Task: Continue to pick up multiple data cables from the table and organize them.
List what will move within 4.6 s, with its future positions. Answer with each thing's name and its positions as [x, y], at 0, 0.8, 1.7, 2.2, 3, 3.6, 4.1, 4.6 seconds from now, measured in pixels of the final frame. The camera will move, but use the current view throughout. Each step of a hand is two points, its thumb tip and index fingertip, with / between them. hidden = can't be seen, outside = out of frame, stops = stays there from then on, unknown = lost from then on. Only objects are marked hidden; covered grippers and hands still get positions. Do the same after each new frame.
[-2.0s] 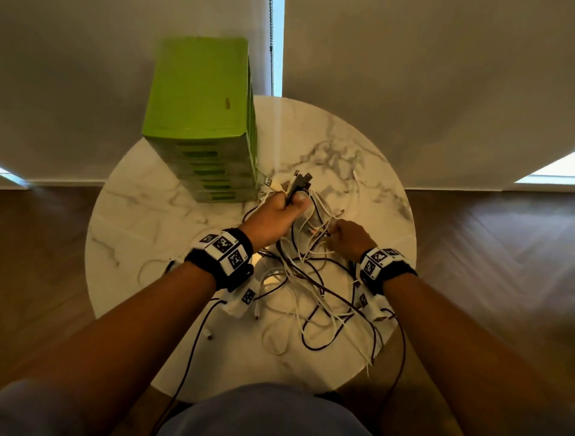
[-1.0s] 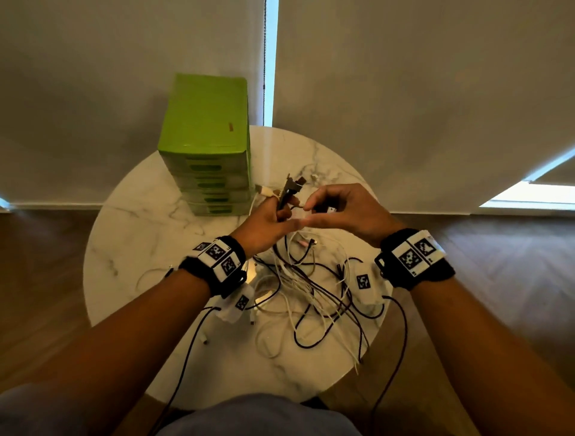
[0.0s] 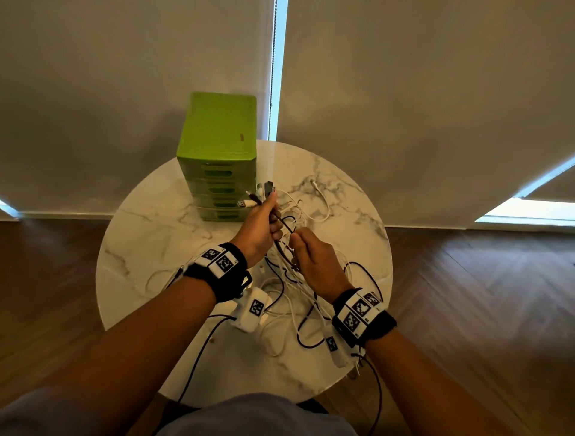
bundle of data cables: [265, 198] [229, 171] [194, 158] [243, 194] [254, 191] [339, 235] [341, 235] [323, 229]
black data cable: [286, 227] [272, 233] [270, 240] [268, 258] [307, 186] [389, 321] [388, 282] [382, 289]
left hand: [274, 194]/[277, 209] [233, 169]/[237, 192] [204, 154]/[212, 173] [254, 193]/[253, 205] [270, 194]/[273, 200] [354, 242]/[346, 256] [345, 239]/[346, 258] [329, 227]/[331, 247]
right hand: [294, 235]/[293, 246] [301, 236]/[311, 255] [300, 253]/[304, 270] [261, 219]/[258, 236] [306, 207]/[297, 219] [358, 364]/[373, 341] [397, 291]/[393, 290] [323, 301]/[329, 274]

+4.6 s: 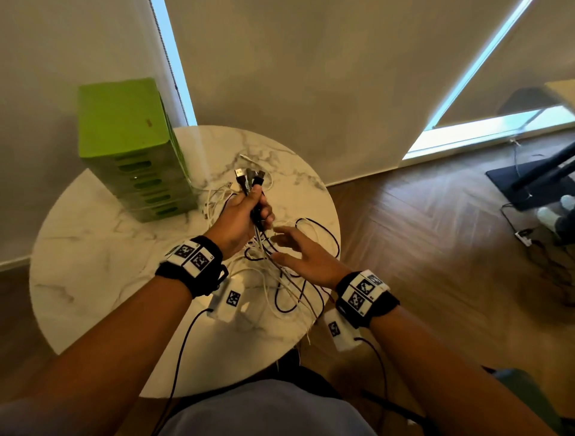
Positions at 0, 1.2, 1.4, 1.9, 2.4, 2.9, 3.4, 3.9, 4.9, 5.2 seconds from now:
bundle of data cables: [252, 189] [273, 192] [260, 194] [185, 196] [61, 221] [108, 231] [160, 203] [190, 177] [198, 179] [187, 191]
white data cable: [253, 164] [253, 164] [253, 164] [253, 164] [253, 164] [253, 164] [253, 164] [252, 163] [215, 176] [206, 215]
left hand: [258, 186]/[265, 203] [281, 188]/[283, 212] [268, 196]/[275, 211] [177, 239]/[223, 280] [111, 280]/[112, 296] [123, 292]/[123, 279] [167, 193]/[174, 216] [204, 183]/[199, 190] [213, 183]/[208, 189] [199, 186]/[208, 201]
right hand: [273, 254]/[274, 230] [266, 251]/[269, 225] [246, 237]/[245, 241] [175, 228]/[195, 216] [22, 260]/[45, 264] [119, 262]/[119, 254] [172, 266]/[171, 244] [256, 185]/[260, 183] [221, 189]/[220, 185] [202, 221]/[202, 217]

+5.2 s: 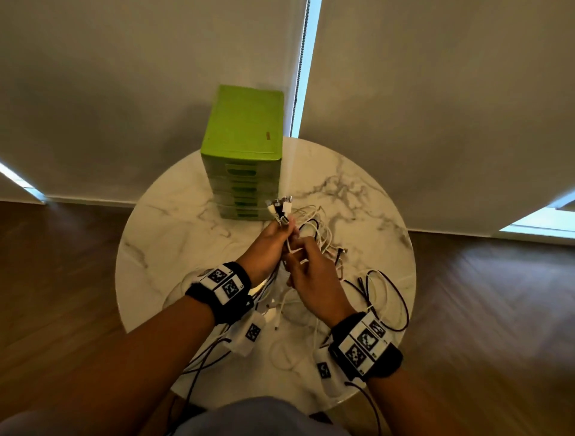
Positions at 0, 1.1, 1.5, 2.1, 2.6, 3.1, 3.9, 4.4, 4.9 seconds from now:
bundle of data cables: [282, 216] [231, 196] [145, 146] [236, 197] [185, 155] [187, 182] [6, 234] outside outside
white data cable: [291, 245] [254, 228] [243, 239] [248, 229] [252, 219] [238, 241] [79, 328] [79, 361] [64, 301]
left hand: [295, 215]/[298, 232] [237, 194]/[261, 223] [161, 139]/[170, 164] [259, 211]/[262, 210] [204, 158]/[213, 171] [202, 188]/[210, 194] [51, 256]/[39, 243] outside/[23, 253] [6, 250]/[17, 270]
right hand: [287, 252]/[288, 248] [241, 247]/[250, 267] [296, 279]/[303, 300] [260, 218]/[263, 248] [299, 263]/[302, 285] [289, 265]/[278, 246] [87, 324]/[86, 340] [147, 383]/[166, 378] [43, 275]/[44, 263]

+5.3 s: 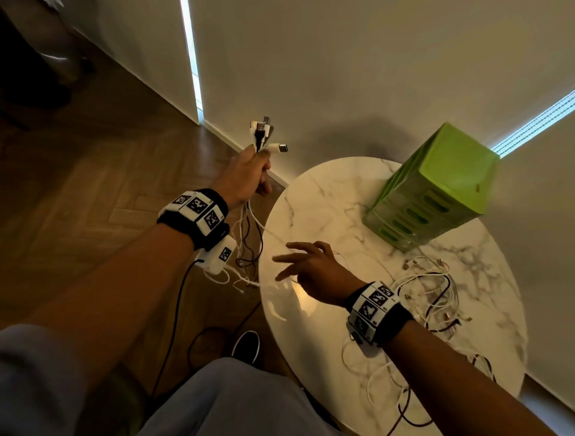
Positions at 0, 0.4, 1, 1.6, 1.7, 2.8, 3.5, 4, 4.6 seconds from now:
bundle of data cables: [260, 146] [313, 176] [341, 178] [359, 189] [358, 200] [423, 244] [411, 248] [419, 243] [426, 218]
white data cable: hidden hidden hidden hidden hidden [459, 257] [440, 248] [520, 242] [462, 278]
left hand: [267, 149]/[269, 167] [318, 186]/[319, 196] [323, 262]/[324, 260] [312, 256]/[309, 244] [327, 237]/[325, 234] [433, 248]/[421, 260] [423, 250]/[408, 261] [433, 255]/[428, 256] [442, 218]/[437, 240]
right hand: [300, 275]/[275, 279] [287, 208]/[278, 199] [334, 196]/[339, 206] [340, 211]/[347, 215] [340, 225]/[350, 229] [443, 282]/[437, 281] [422, 262]/[418, 258] [483, 249]/[485, 248] [418, 292]/[422, 301]

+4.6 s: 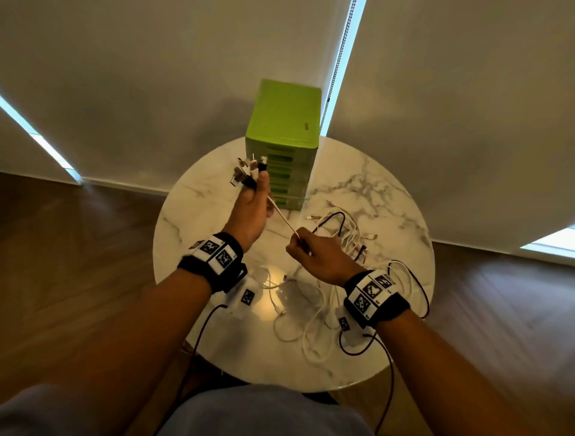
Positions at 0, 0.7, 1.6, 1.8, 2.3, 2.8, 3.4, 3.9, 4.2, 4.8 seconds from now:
bundle of data cables: [252, 178] [260, 180] [259, 176] [258, 175] [203, 157] [155, 166] [32, 207] [42, 235] [2, 218] [3, 220]
white data cable: [284, 218] [278, 196] [278, 175] [272, 199] [266, 198] [224, 205] [69, 281] [40, 308] [52, 256] [18, 230]
left hand: [264, 172]/[273, 192] [271, 174]/[285, 206] [271, 171]/[274, 195] [274, 175]/[280, 189] [221, 154]/[227, 165] [172, 160]/[182, 174] [53, 196]/[75, 198] [65, 234]/[72, 239] [22, 209]/[46, 215] [22, 201]/[46, 223]
right hand: [289, 245]/[297, 251] [282, 198]/[272, 207] [286, 185]/[282, 202] [271, 206]/[273, 226] [321, 205]/[312, 201] [292, 200]/[273, 191] [148, 312]/[147, 310] [63, 253]/[63, 232] [107, 271]/[106, 247] [75, 226]/[65, 224]

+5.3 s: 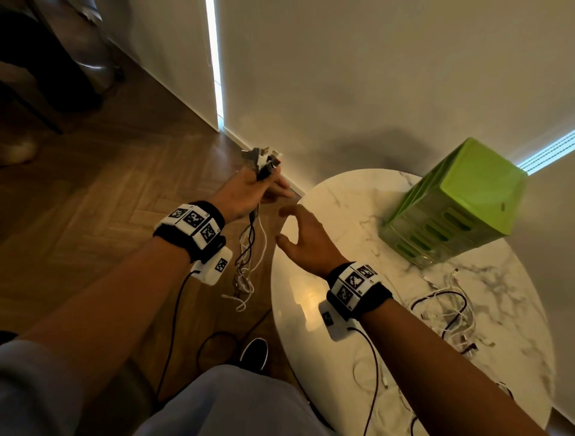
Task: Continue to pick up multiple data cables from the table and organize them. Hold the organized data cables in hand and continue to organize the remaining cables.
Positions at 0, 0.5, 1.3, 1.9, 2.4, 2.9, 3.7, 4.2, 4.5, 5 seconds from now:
bundle of data cables: [261, 169] [305, 181] [377, 229] [441, 256] [462, 288] [467, 285] [488, 273] [466, 205] [458, 186] [486, 243]
pale cable with pink plug: hidden hidden hidden [512, 352] [493, 353] [561, 339] [537, 311] [494, 303] [514, 279] [525, 295]
left hand: [278, 168]/[287, 189] [291, 264]/[303, 245] [348, 240]/[354, 246] [457, 261]/[449, 286] [471, 294]/[459, 309] [477, 292]/[466, 308] [503, 284]/[494, 294] [485, 206]/[480, 224] [477, 186]/[478, 206] [500, 250]/[492, 275]
right hand: [277, 234]/[277, 213] [288, 200]/[293, 208] [363, 250]/[372, 252] [405, 319]/[405, 303] [468, 352]/[469, 364] [544, 321]/[546, 326] [494, 299]/[491, 307] [454, 327]/[444, 337] [480, 315]/[473, 336] [479, 294]/[469, 315]

